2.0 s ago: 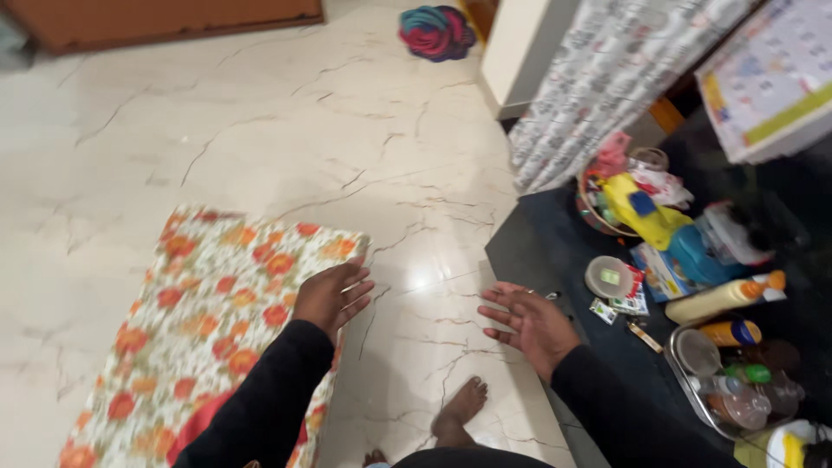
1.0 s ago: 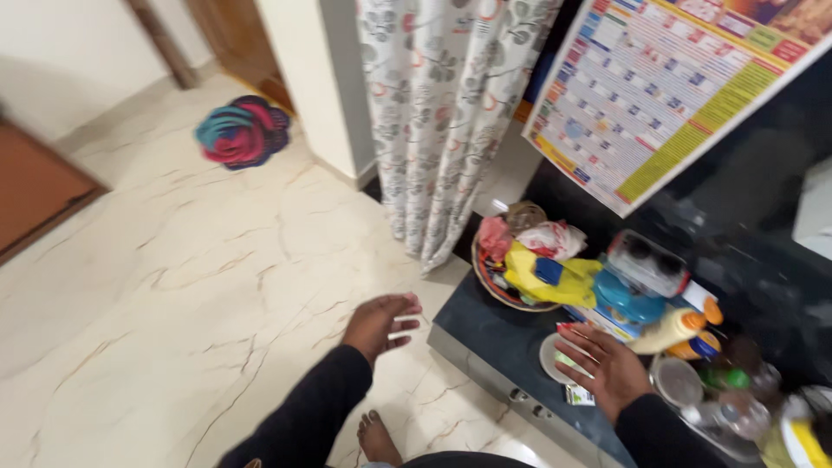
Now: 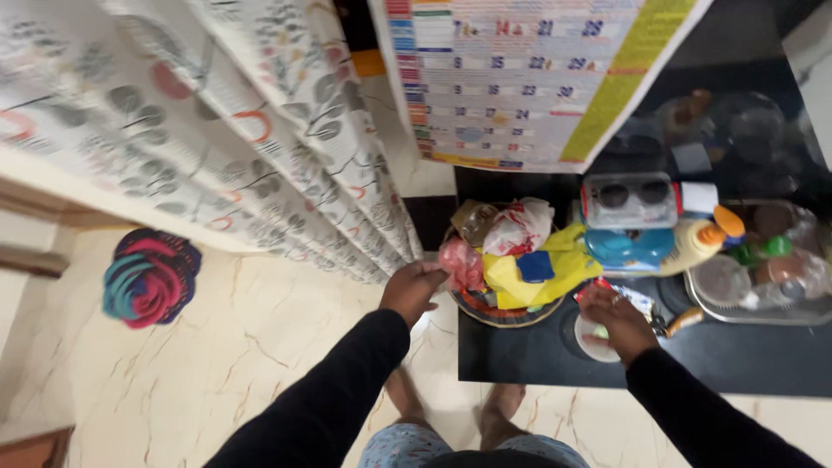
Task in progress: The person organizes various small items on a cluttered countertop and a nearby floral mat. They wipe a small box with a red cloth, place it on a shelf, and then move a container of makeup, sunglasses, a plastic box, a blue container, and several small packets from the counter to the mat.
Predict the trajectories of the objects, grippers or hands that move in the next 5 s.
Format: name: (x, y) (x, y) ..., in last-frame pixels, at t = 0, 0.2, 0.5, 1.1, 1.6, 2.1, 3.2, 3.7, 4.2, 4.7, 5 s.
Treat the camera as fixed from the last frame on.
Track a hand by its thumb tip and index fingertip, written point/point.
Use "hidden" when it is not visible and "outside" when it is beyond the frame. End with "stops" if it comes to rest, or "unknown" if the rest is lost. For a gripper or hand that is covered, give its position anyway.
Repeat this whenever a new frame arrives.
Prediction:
round woven basket filled with bags: (507, 264) (507, 264) (507, 272) (494, 272) (494, 280) (516, 337) outside outside outside outside outside
left hand: (445, 271)/(444, 271) (478, 254)/(471, 245) (478, 254)/(462, 211) (464, 234)/(456, 218) (459, 243)/(456, 223) (491, 281)/(500, 261) outside outside outside outside outside
right hand: (590, 310)/(589, 293) (578, 296)/(586, 283) (545, 278)/(566, 271) (522, 279)/(543, 278) (518, 289)/(542, 286) (534, 370)/(567, 377) outside outside outside outside outside

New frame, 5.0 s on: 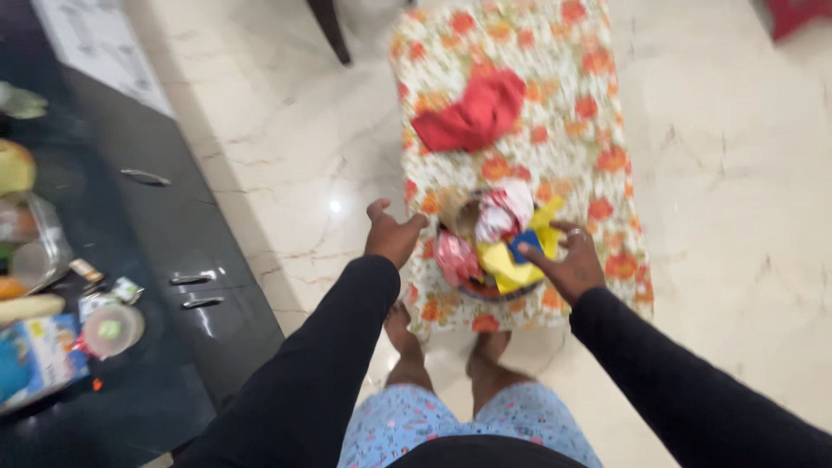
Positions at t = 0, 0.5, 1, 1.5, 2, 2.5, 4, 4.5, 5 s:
left hand: (424, 219)/(380, 202) (199, 399)/(129, 364) outside outside outside outside outside outside outside
right hand: (524, 251)/(557, 225) (429, 326)/(454, 249) outside outside outside outside outside outside outside

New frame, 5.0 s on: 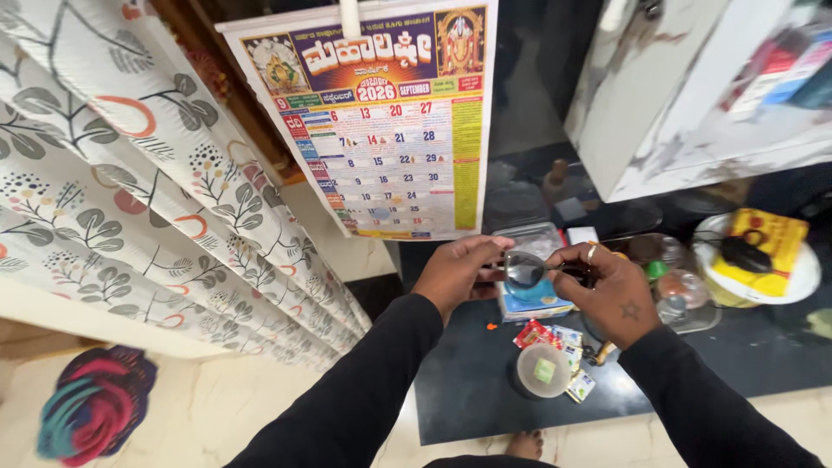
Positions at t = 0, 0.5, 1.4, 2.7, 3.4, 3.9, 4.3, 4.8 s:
dark sunglasses: (546, 270) (681, 344) outside outside outside outside outside outside
left hand: (498, 244)/(511, 247) (615, 302)/(624, 294) outside outside outside/(819, 65) outside outside/(828, 82) outside/(821, 96)
right hand: (555, 280)/(553, 267) (680, 345)/(684, 322) outside outside outside outside outside outside

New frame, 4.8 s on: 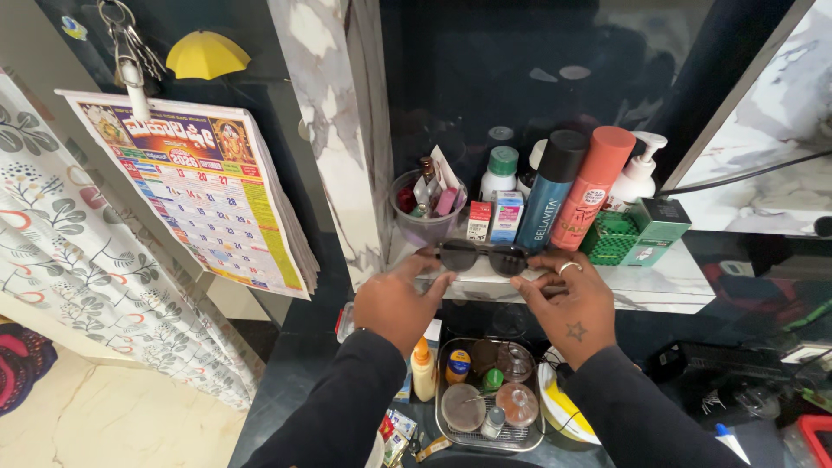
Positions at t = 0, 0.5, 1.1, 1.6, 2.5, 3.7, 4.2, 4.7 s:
left hand: (452, 277)/(433, 264) (448, 280)/(426, 274) (461, 267)/(447, 269) (542, 252)/(517, 255) (581, 250)/(540, 245) (454, 277)/(455, 264) (448, 274)/(451, 268) (449, 275)/(446, 272)
right hand: (516, 282)/(530, 265) (517, 283)/(529, 264) (643, 272)/(682, 261) (640, 264)/(707, 233) (627, 259)/(696, 234) (524, 299)/(529, 278) (521, 296)/(527, 273) (525, 299)/(535, 276)

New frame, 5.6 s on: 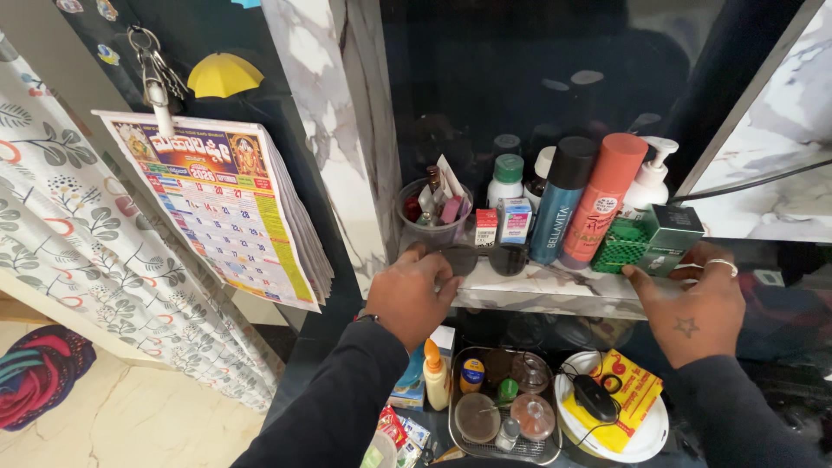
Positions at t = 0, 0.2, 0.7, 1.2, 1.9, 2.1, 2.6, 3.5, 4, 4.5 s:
dark sunglasses: (484, 260) (479, 260) (473, 260) (472, 259) (469, 261) (469, 260) (461, 270) stops
small dark green carton: (668, 239) (663, 238) (656, 239) (651, 239) (651, 238) (653, 239) (661, 245) hidden hidden hidden
left hand: (455, 281)/(444, 279) (458, 283)/(445, 280) (457, 281)/(445, 280) (453, 280)/(444, 277) (445, 286)/(437, 286) (454, 287)/(436, 287) (474, 287)/(446, 292) (298, 439)/(272, 392) outside/(160, 422) (285, 379)/(279, 354)
right hand: (630, 274)/(690, 258) (624, 277)/(683, 258) (614, 275)/(673, 259) (609, 276)/(672, 256) (604, 280)/(668, 260) (607, 282)/(673, 258) (619, 290)/(697, 257) (392, 442)/(417, 379) outside/(325, 432) (358, 360)/(394, 346)

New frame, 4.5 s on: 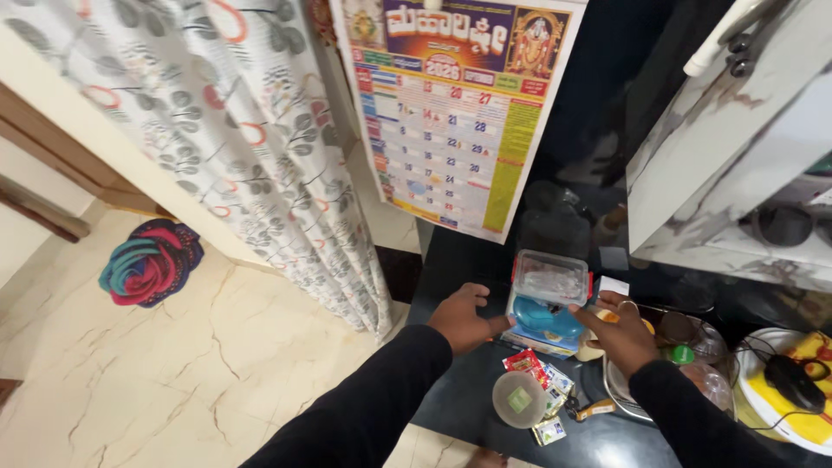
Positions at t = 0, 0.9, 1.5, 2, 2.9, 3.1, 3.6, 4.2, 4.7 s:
clear plastic box with red clips: (551, 278) (545, 265) (526, 280) (573, 409) outside outside outside outside outside
left hand: (510, 324)/(479, 291) (515, 280)/(510, 276) (485, 268)/(487, 262) (532, 367)/(540, 359) outside outside outside outside outside
right hand: (576, 312)/(601, 299) (550, 282)/(575, 273) (544, 303)/(565, 294) (596, 459)/(619, 459) outside outside outside outside outside

